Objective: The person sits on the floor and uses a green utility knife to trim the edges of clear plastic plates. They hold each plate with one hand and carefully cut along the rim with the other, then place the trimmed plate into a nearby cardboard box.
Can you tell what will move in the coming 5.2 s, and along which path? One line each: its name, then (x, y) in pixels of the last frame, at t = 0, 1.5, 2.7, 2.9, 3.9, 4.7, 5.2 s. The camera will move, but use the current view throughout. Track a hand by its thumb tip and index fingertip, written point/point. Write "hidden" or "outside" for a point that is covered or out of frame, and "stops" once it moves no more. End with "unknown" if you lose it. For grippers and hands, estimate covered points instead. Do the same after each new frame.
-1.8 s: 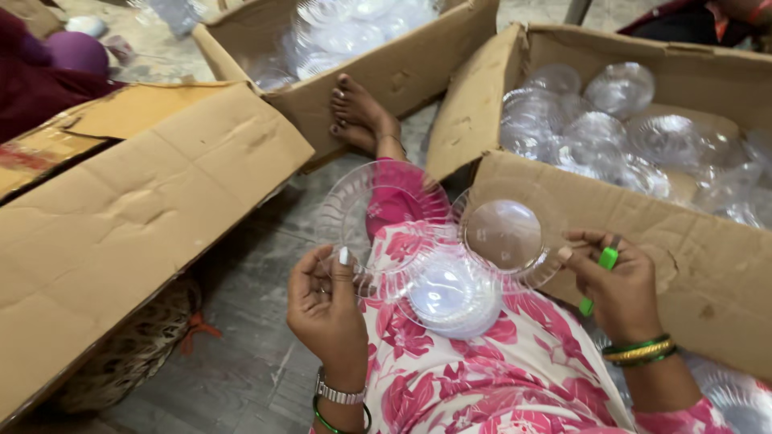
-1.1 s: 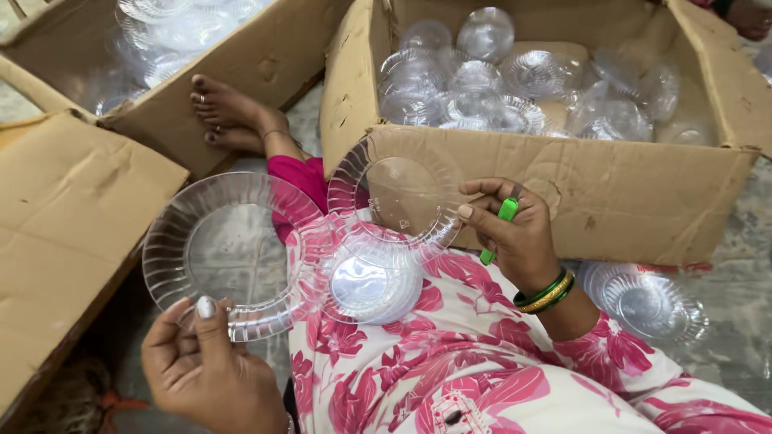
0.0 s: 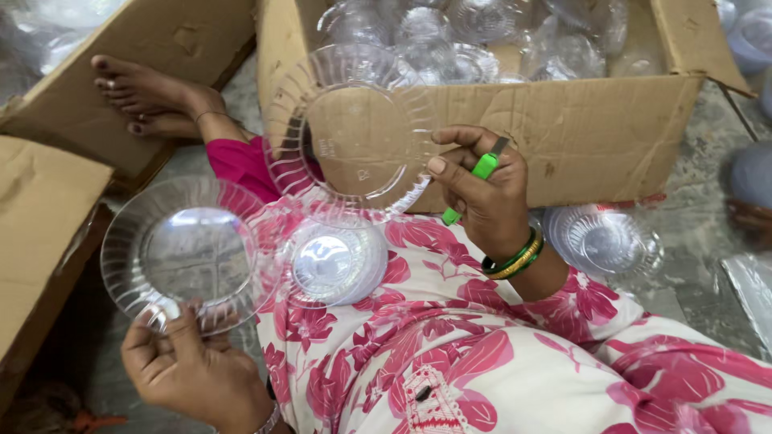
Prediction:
green utility knife: (480, 172) (470, 154) (454, 183) (442, 190) (425, 176) (542, 151) (464, 173)
clear plastic plate: (191, 254) (396, 183) hidden hidden hidden hidden hidden
clear plastic plate: hidden hidden (325, 262) (301, 260) (303, 209) (524, 202) hidden
clear plastic plate: hidden hidden hidden hidden hidden (330, 249) (281, 239)
left hand: (176, 302)/(157, 308) (279, 249)/(269, 244) (272, 286)/(269, 286) (248, 285)/(246, 276) (246, 292)/(231, 245) (296, 278)/(267, 283) (252, 272)/(235, 264)
right hand: (438, 167)/(444, 141) (437, 167)/(429, 149) (435, 195)/(430, 183) (418, 205)/(414, 195) (385, 189)/(368, 159) (541, 169)/(519, 151) (445, 184)/(432, 171)

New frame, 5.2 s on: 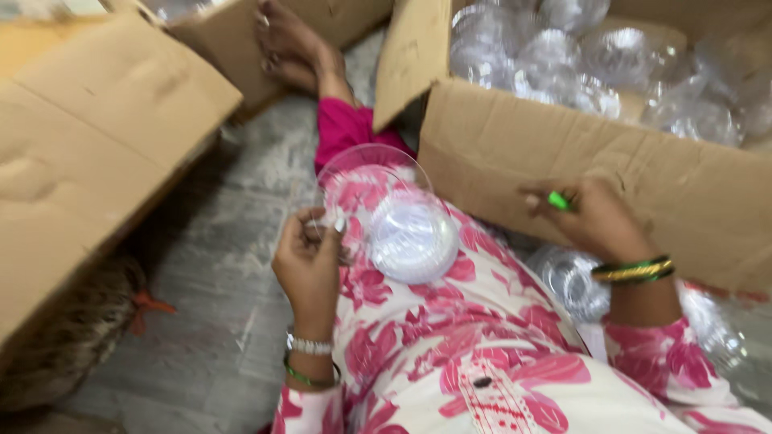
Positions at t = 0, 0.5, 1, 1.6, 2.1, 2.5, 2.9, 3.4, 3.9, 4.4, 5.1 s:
green utility knife: (558, 201) (510, 199) (599, 175) (567, 195) (495, 187) (510, 188) (554, 161) (647, 187) (491, 207) (505, 196) (609, 174)
clear plastic plate: (372, 205) (391, 193) (501, 178) hidden hidden hidden hidden hidden hidden hidden hidden
clear plastic plate: hidden hidden hidden (372, 204) (387, 198) (397, 192) (465, 168) hidden hidden hidden hidden
clear plastic plate: hidden hidden hidden hidden hidden hidden hidden hidden (389, 211) (391, 204) (510, 182)
left hand: (339, 225)/(327, 213) (348, 225)/(330, 206) (352, 215)/(343, 218) (329, 224)/(324, 218) (336, 224)/(324, 213) (326, 224)/(327, 199) (356, 205)/(361, 201) (365, 227)/(355, 227) (337, 232)/(330, 221) (336, 231)/(328, 218) (361, 227)/(344, 229)
right hand: (535, 206)/(525, 190) (470, 205)/(461, 182) (575, 188)/(559, 167) (540, 202)/(535, 190) (458, 199)/(449, 174) (469, 193)/(462, 166) (517, 171)/(513, 146) (592, 207)/(590, 190) (461, 210)/(456, 192) (468, 201)/(458, 185) (574, 175)/(568, 158)

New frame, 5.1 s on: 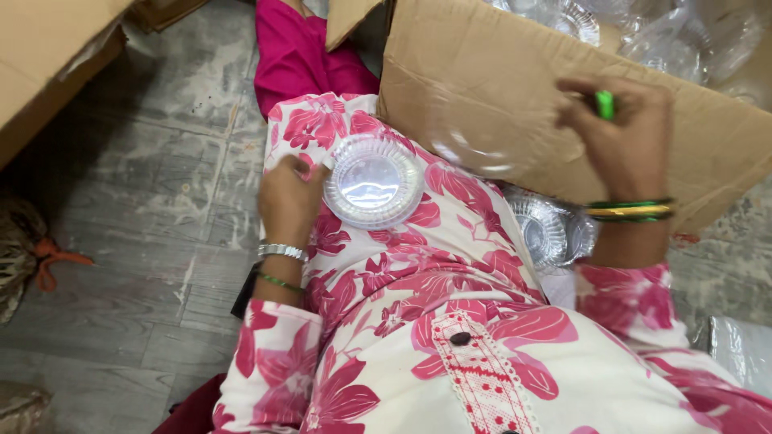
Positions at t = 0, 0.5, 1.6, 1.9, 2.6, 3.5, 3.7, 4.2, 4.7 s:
green utility knife: (604, 105) (593, 133) (507, 119) (519, 114) (438, 147) (405, 149) (403, 169) (406, 197) (398, 192)
clear plastic plate: (497, 111) (550, 214) stops
clear plastic plate: hidden (358, 186) (357, 106) (363, 97) (381, 196) (362, 266) (368, 285) (367, 287) (358, 270)
left hand: (323, 161)/(303, 163) (298, 180)/(296, 184) (278, 143)/(271, 127) (284, 143)/(274, 125) (339, 152)/(346, 143) (329, 179)/(337, 196) (348, 177)/(354, 206) (356, 181)/(355, 212) (340, 168)/(341, 193)
right hand: (567, 106)/(563, 85) (569, 138)/(571, 123) (457, 117)/(453, 81) (465, 109)/(465, 73) (404, 158)/(386, 137) (414, 162)/(392, 146) (413, 162)/(386, 178) (405, 177)/(402, 210) (403, 173)/(401, 197)

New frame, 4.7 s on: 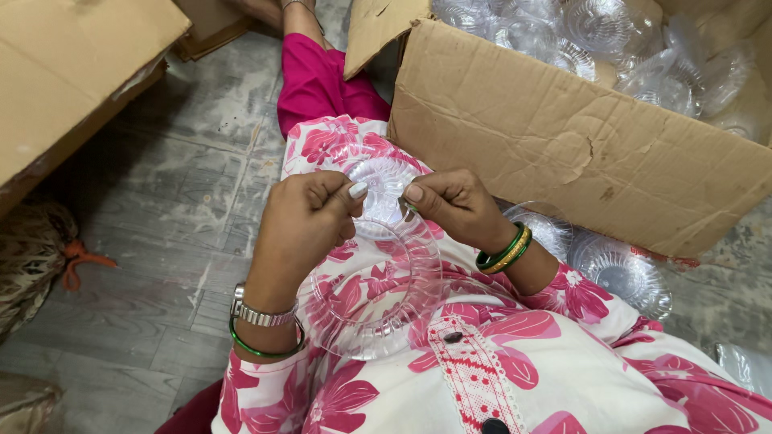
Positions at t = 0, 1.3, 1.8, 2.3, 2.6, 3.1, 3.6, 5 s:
green utility knife: (408, 210) (394, 180) (402, 183) (389, 193) (376, 169) (375, 168) (385, 146) (379, 205)
clear plastic plate: (368, 280) (351, 248) (318, 221) (305, 212) (323, 224) (330, 230) (306, 201) (282, 200)
left hand: (356, 186)/(356, 209) (320, 155)/(321, 178) (263, 139)/(275, 165) (254, 134)/(268, 162) (278, 142)/(287, 169) (292, 148)/(302, 169) (247, 125)/(261, 158) (211, 124)/(232, 149)
right hand: (413, 192)/(411, 215) (400, 167)/(392, 193) (405, 173)/(407, 199) (394, 182)/(390, 197) (383, 163)/(382, 175) (381, 157)/(380, 171) (396, 132)/(380, 160) (389, 185)/(386, 203)

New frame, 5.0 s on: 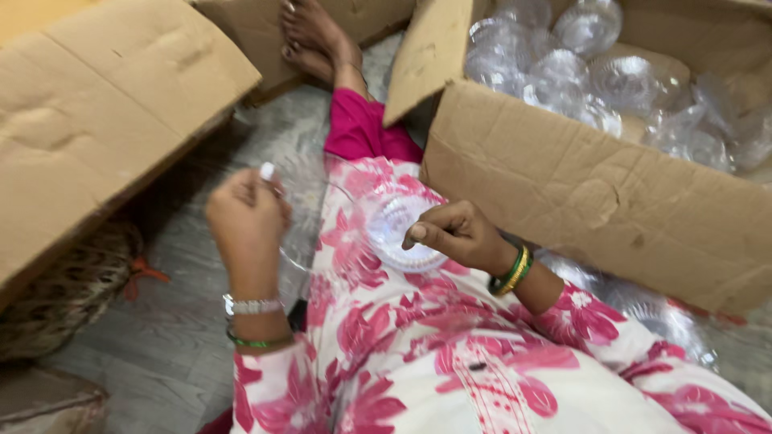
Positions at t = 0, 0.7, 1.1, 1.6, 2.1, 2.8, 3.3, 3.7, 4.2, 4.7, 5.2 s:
green utility knife: (410, 241) (405, 195) (407, 180) (435, 188) (448, 186) (454, 192) (408, 206) (408, 192) (411, 191) (406, 197) (426, 166)
clear plastic plate: (323, 231) (334, 227) (378, 221) (368, 206) (403, 220) (402, 244) (386, 224) (386, 224) (384, 225) (381, 228) (391, 214)
left hand: (272, 164)/(286, 185) (281, 176)/(295, 190) (320, 173)/(328, 189) (288, 164)/(302, 177) (378, 191)/(381, 193) (378, 226)/(389, 213) (372, 216)/(367, 191) (375, 227)/(368, 195) (374, 232)/(367, 198) (369, 231)/(368, 199) (362, 223)/(363, 195)
right hand: (420, 224)/(416, 240) (416, 195)/(405, 206) (416, 175)/(406, 188) (417, 193)/(405, 178) (418, 193)/(409, 172) (411, 194)/(408, 180) (408, 219)/(399, 183) (410, 204)/(407, 176) (410, 204)/(404, 177) (409, 205)/(406, 183) (425, 171)/(421, 161)

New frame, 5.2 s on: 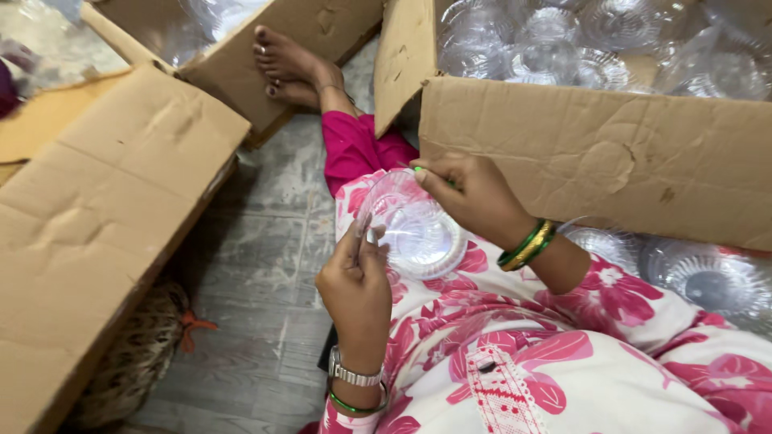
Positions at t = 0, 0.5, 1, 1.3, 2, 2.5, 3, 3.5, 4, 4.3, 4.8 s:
green utility knife: (420, 171) (454, 173) (441, 184) (399, 219) (392, 220) (396, 218) (397, 214) (397, 210) (452, 152) (456, 156) (441, 170)
clear plastic plate: (396, 227) (403, 237) (417, 254) (398, 237) (383, 238) (377, 238) (376, 236) (377, 234) (405, 239) (409, 240) (412, 242)
left hand: (369, 242)/(364, 214) (372, 237)/(378, 216) (398, 248)/(402, 221) (387, 233)/(393, 220) (381, 242)/(370, 219) (377, 245)/(367, 219) (375, 246)/(364, 217) (374, 251)/(364, 219) (373, 238)/(381, 216) (375, 239)/(387, 218) (400, 240)/(409, 225)
right hand: (419, 177)/(414, 166) (431, 183)/(428, 174) (421, 195)/(423, 184) (403, 227)/(387, 200) (397, 228)/(386, 205) (399, 227)/(389, 209) (400, 223)/(390, 205) (404, 216)/(395, 200) (456, 158)/(449, 156) (455, 170)/(447, 160) (434, 190)/(427, 155)

